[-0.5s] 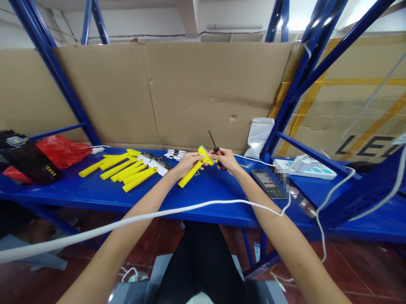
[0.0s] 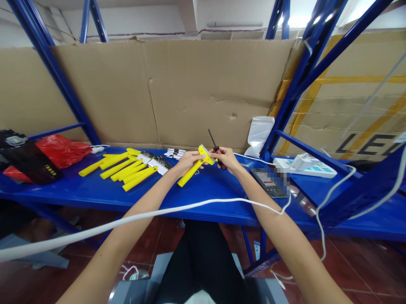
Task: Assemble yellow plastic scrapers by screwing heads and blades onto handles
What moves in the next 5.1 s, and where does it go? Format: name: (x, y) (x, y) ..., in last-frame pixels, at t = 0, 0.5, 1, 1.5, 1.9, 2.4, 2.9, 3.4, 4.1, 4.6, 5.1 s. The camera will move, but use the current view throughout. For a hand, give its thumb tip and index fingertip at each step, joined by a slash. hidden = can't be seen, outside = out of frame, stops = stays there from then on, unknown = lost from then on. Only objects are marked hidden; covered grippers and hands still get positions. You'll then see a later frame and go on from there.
yellow plastic scraper: (193, 169) (194, 168) (194, 168) (194, 167) (194, 167) (193, 165) (193, 163) (190, 156) stops
red and black screwdriver: (216, 149) (218, 147) (219, 148) (219, 148) (218, 148) (216, 149) (216, 150) (214, 158) (207, 162) (209, 161) (212, 163)
left hand: (209, 156)/(208, 156) (209, 156)/(208, 154) (208, 157)/(210, 153) (207, 157)/(209, 151) (207, 159)/(209, 151) (206, 153)/(206, 152) (208, 153)/(204, 159) (199, 143)/(198, 148) (200, 144)/(198, 149) stops
right hand: (207, 153)/(210, 154) (209, 153)/(211, 153) (209, 156)/(211, 155) (209, 156)/(212, 156) (208, 155)/(211, 154) (205, 154)/(207, 154) (203, 153)/(212, 156) (207, 162)/(211, 162) (203, 168)/(209, 166) (207, 167)/(209, 167) (209, 167)/(213, 167)

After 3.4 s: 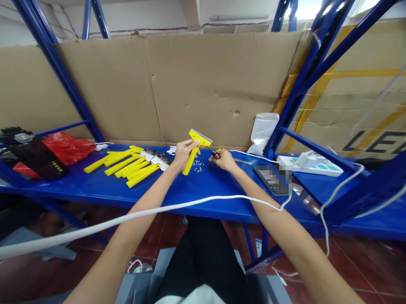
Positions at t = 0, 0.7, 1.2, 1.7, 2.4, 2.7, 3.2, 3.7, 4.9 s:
yellow plastic scraper: (193, 154) (193, 155) (194, 156) (194, 156) (194, 159) (194, 161) (195, 164) (194, 164) (197, 160)
red and black screwdriver: (216, 155) (209, 159) (211, 159) (215, 160) (228, 140) (219, 144) (218, 151) (219, 151) (260, 157)
left hand: (201, 140)/(200, 145) (203, 141)/(200, 146) (202, 142)/(200, 147) (203, 143)/(201, 148) (201, 147)/(201, 150) (204, 149)/(204, 151) (205, 153)/(206, 154) (207, 153)/(207, 155) (206, 146)/(206, 149)
right hand: (209, 159)/(213, 160) (205, 166)/(211, 164) (209, 164)/(211, 164) (211, 164)/(215, 165) (218, 141)/(220, 142) (208, 147)/(213, 149) (204, 155)/(212, 156) (204, 156)/(213, 154) (252, 163)/(252, 164)

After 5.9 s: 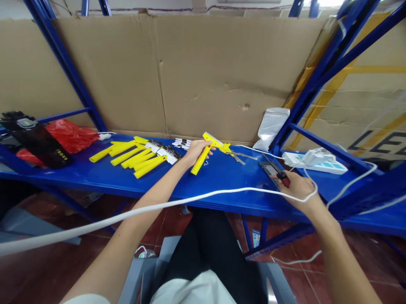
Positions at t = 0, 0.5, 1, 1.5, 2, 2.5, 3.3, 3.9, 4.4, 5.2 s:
yellow plastic scraper: (203, 155) (196, 152) (195, 153) (194, 153) (196, 154) (201, 157) (206, 163) (205, 160) (206, 159) (217, 151)
red and black screwdriver: (282, 176) (214, 156) (206, 157) (203, 155) (207, 156) (240, 136) (228, 142) (231, 142) (234, 141) (238, 140)
left hand: (213, 141)/(213, 144) (204, 141)/(203, 144) (202, 141)/(202, 144) (201, 141)/(201, 144) (205, 141)/(202, 144) (212, 147)/(211, 150) (221, 156)/(219, 159) (219, 152)/(219, 155) (221, 154)/(214, 145) (217, 158)/(225, 154)
right hand: (275, 180)/(268, 177) (208, 166)/(209, 162) (201, 165)/(205, 163) (201, 162)/(204, 162) (204, 163)/(209, 163) (225, 134)/(233, 140) (213, 147)/(223, 148) (215, 144)/(226, 147) (217, 146)/(229, 145) (220, 143)/(232, 144)

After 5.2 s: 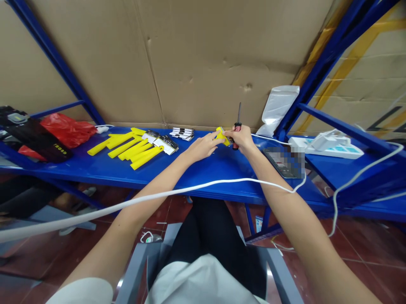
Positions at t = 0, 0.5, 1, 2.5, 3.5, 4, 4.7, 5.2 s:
yellow plastic scraper: (216, 139) (204, 135) (196, 131) (195, 133) (198, 138) stops
red and black screwdriver: (238, 126) (241, 123) (239, 122) (233, 121) (248, 115) (244, 116) (243, 117) (237, 116)
left hand: (216, 147)/(224, 143) (213, 129)/(212, 118) (201, 123)/(200, 108) (202, 123)/(199, 112) (205, 130)/(205, 123) (205, 131)/(206, 123) (206, 132)/(205, 125) (206, 135)/(206, 128)
right hand: (219, 131)/(231, 131) (227, 116)/(234, 124) (227, 126)/(234, 124) (225, 119)/(234, 111) (260, 104)/(268, 106) (250, 108)/(264, 104) (246, 108)/(264, 99) (233, 115)/(251, 95)

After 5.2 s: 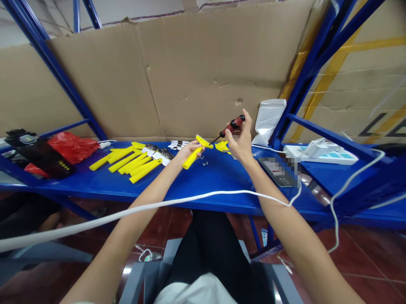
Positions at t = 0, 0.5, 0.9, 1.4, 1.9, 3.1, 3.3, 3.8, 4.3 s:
yellow plastic scraper: (195, 153) (195, 153) (196, 153) (210, 175) (211, 180) (209, 179) stops
red and black screwdriver: (229, 129) (229, 130) (235, 128) (234, 123) hidden (287, 167) (290, 163) (289, 163) (287, 159)
left hand: (203, 147)/(202, 140) (203, 146)/(203, 139) (205, 145)/(205, 137) (213, 161)/(210, 154) (211, 164)/(207, 160) (209, 164)/(205, 159) (208, 164)/(205, 159) (209, 162)/(206, 156) (211, 163)/(210, 157)
right hand: (225, 129)/(241, 110) (225, 129)/(240, 113) (227, 126)/(243, 108) (228, 127)/(237, 102) unknown

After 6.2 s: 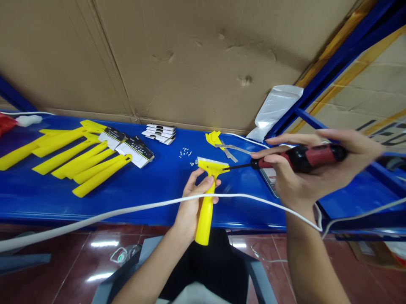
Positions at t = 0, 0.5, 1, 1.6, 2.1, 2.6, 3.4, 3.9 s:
yellow plastic scraper: (207, 198) (206, 198) (205, 197) (202, 198) (202, 198) stops
red and black screwdriver: hidden (278, 156) (259, 146) (236, 137) (244, 135) (245, 133) (246, 130) (250, 127)
left hand: (215, 176)/(207, 167) (214, 176)/(205, 166) (211, 175)/(201, 166) (206, 175)/(201, 170) (204, 175)/(198, 169) (204, 174)/(198, 167) (209, 180)/(198, 166) (206, 180)/(194, 168)

